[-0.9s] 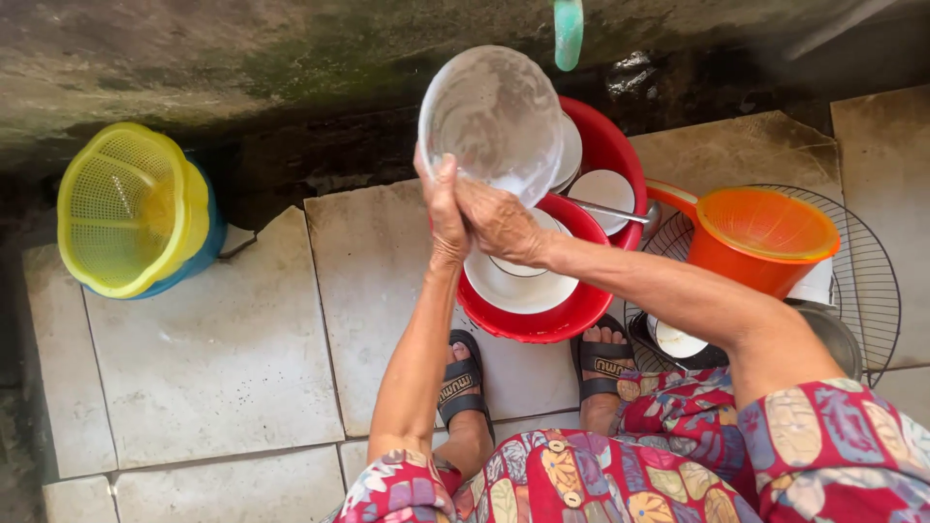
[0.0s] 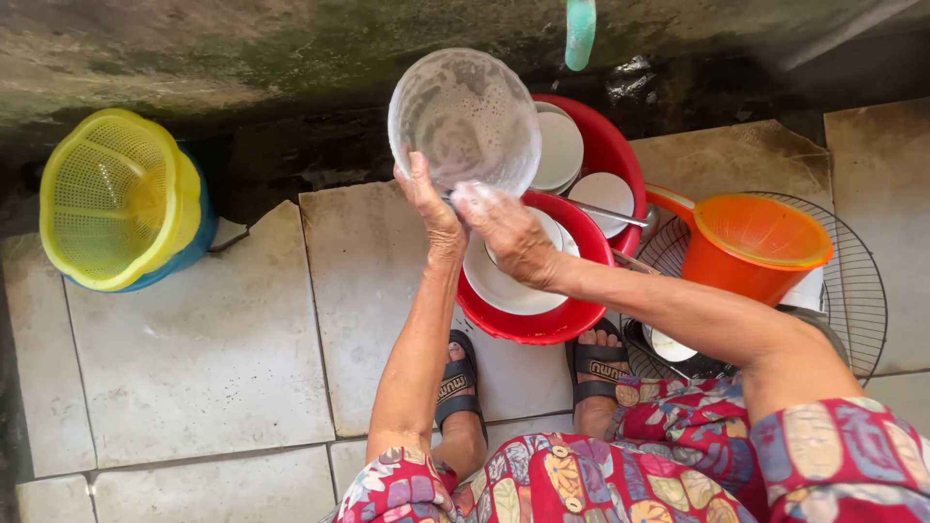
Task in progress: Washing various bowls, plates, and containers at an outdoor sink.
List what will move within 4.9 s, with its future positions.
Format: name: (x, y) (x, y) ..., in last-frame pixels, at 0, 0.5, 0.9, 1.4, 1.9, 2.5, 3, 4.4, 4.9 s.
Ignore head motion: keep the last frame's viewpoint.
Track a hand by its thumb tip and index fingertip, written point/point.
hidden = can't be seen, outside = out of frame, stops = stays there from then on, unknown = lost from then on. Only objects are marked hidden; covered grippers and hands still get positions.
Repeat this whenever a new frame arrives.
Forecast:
translucent plastic container: (465, 125) (485, 131) (487, 115) (485, 129) (475, 133) (489, 137) (514, 156) (488, 163) (512, 165)
soapy dark scrubbing pad: (468, 196) (475, 193) (479, 190) (475, 196) (471, 202) hidden hidden (515, 184) (502, 150)
left hand: (421, 147)/(411, 136) (451, 176)/(425, 160) (476, 146)/(424, 120) (440, 159)/(423, 140) (422, 146)/(414, 130) (450, 162)/(426, 145) (470, 172)/(443, 137) (450, 149)/(428, 124) (472, 172)/(454, 149)
right hand: (476, 222)/(451, 200) (470, 224)/(434, 184) (485, 197)/(463, 180) (467, 216)/(449, 196) (478, 222)/(456, 204) (461, 224)/(439, 195) (471, 221)/(448, 197) (513, 207)/(492, 195) (514, 163)/(489, 151)

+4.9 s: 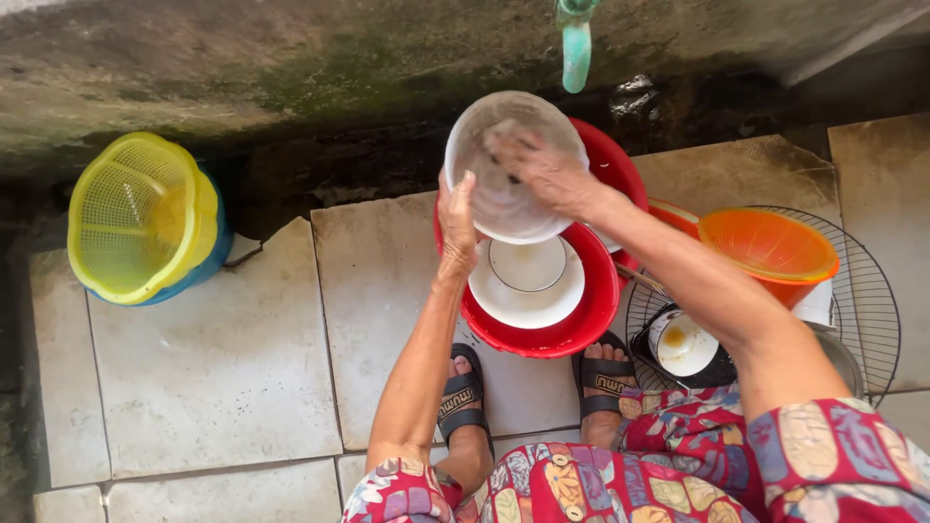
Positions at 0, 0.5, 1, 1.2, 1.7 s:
translucent plastic container: (516, 166) (524, 177) (511, 168) (545, 181) (516, 158)
soapy dark scrubbing pad: (506, 153) (512, 178) (510, 217) (502, 167) (486, 210)
left hand: (476, 172)/(459, 151) (480, 173)/(466, 156) (464, 168)/(451, 152) (496, 185)/(484, 168) (468, 174)/(459, 156)
right hand: (518, 164)/(494, 153) (517, 200)/(502, 186) (515, 216)/(502, 214) (508, 169)/(504, 148) (494, 209)/(479, 202)

